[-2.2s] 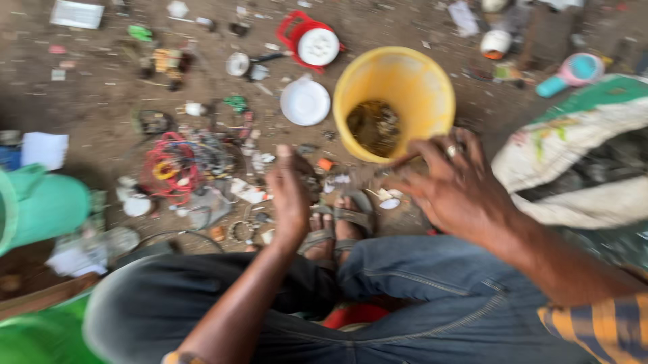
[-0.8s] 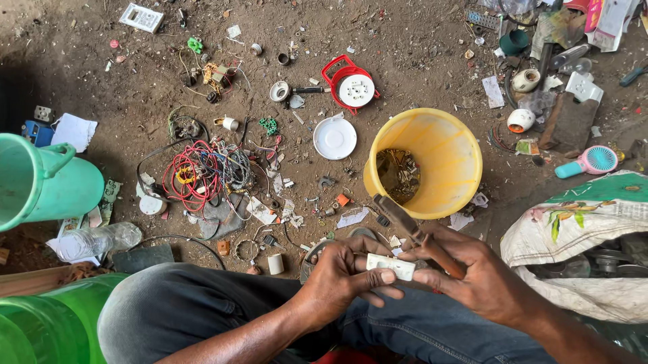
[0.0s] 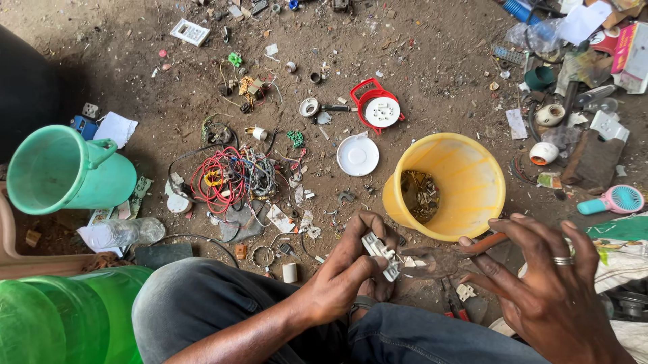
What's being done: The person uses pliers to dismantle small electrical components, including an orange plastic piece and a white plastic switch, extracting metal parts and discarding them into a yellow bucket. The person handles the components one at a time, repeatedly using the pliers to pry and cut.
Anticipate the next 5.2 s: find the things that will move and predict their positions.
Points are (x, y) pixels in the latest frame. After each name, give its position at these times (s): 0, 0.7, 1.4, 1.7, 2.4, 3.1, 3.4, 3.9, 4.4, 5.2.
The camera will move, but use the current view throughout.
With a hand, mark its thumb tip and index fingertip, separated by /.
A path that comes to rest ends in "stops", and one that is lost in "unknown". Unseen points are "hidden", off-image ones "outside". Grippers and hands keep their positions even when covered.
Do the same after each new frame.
rusty pliers with orange-brown handles: (451, 256) (451, 258) (451, 252) (447, 251) (445, 251) (474, 234) (506, 212) outside (496, 280) (465, 262)
white plastic switch: (381, 255) (384, 250) (384, 248) (383, 248) (380, 240) (389, 254) (389, 262) (379, 262) (329, 210) (339, 200)
left hand: (383, 261)/(384, 236) (391, 270)/(397, 238) (390, 264)/(392, 239) (393, 263)/(397, 239) (386, 255)/(387, 227) (387, 251)/(390, 242) (395, 260)/(400, 256) (397, 269)/(398, 252) (350, 210)/(347, 208) (270, 132)/(270, 129)
right hand: (484, 288)/(476, 258) (497, 291)/(483, 259) (474, 283)/(477, 254) (484, 282)/(483, 256) (482, 285)/(470, 255) (487, 276)/(483, 249) (507, 249)/(509, 228) outside/(639, 199) (486, 295)/(491, 301) (472, 253)/(480, 252)

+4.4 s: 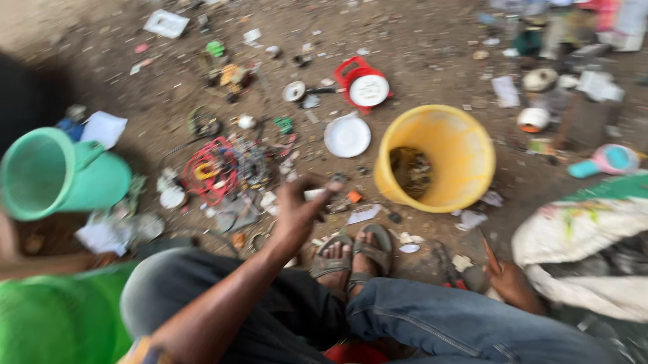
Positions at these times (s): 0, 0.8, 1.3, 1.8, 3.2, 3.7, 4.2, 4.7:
rusty pliers with orange-brown handles: (489, 252) (455, 236) (455, 236) (455, 236) hidden hidden hidden hidden
white plastic switch: (315, 193) (330, 185) stops
small dark electrical component: (232, 97) (232, 97) (233, 89) (251, 79) (405, 228) (413, 234) stops
left hand: (334, 192)/(332, 190) (256, 123)/(255, 120) (234, 103)/(231, 95) (253, 90)/(255, 85) (403, 251)/(399, 226) (403, 259)/(407, 213) (397, 252)/(404, 212) (391, 241)/(399, 224)
right hand: (479, 267)/(485, 273) (462, 226)/(469, 224) unknown

